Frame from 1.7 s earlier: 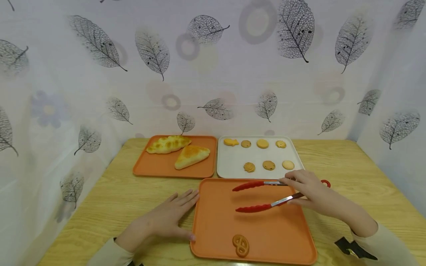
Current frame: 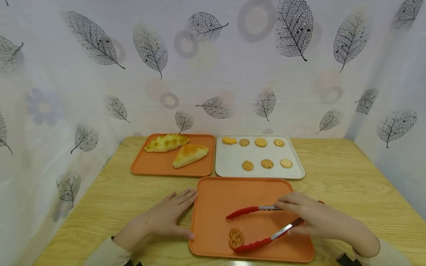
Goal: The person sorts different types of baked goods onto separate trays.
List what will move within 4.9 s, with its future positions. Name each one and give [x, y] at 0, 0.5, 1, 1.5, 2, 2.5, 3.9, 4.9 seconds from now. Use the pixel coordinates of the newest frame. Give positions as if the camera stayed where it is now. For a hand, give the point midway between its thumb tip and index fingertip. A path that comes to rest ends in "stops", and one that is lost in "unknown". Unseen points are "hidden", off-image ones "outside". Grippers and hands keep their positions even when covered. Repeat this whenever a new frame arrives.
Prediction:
red-tipped metal tongs: [272, 222] [272, 222] [274, 212] [277, 197] [275, 178] [267, 163] [258, 158] [295, 171]
pretzel-shaped brown cookie: [236, 239] [235, 239] [235, 225] [236, 204] [235, 184] [232, 167] [229, 163] [229, 164]
right hand: [278, 221] [278, 220] [280, 212] [284, 198] [281, 179] [270, 163] [262, 158] [298, 174]

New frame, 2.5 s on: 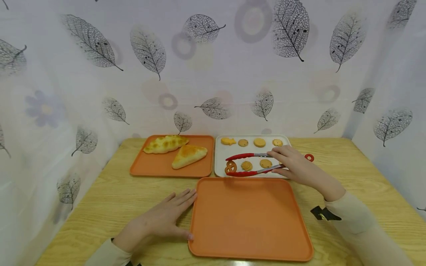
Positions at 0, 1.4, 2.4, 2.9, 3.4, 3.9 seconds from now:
red-tipped metal tongs: [265, 163] [257, 158] [293, 170] [320, 173] [336, 169] hidden
right hand: [268, 163] [261, 158] [296, 173] [324, 176] [340, 173] unknown

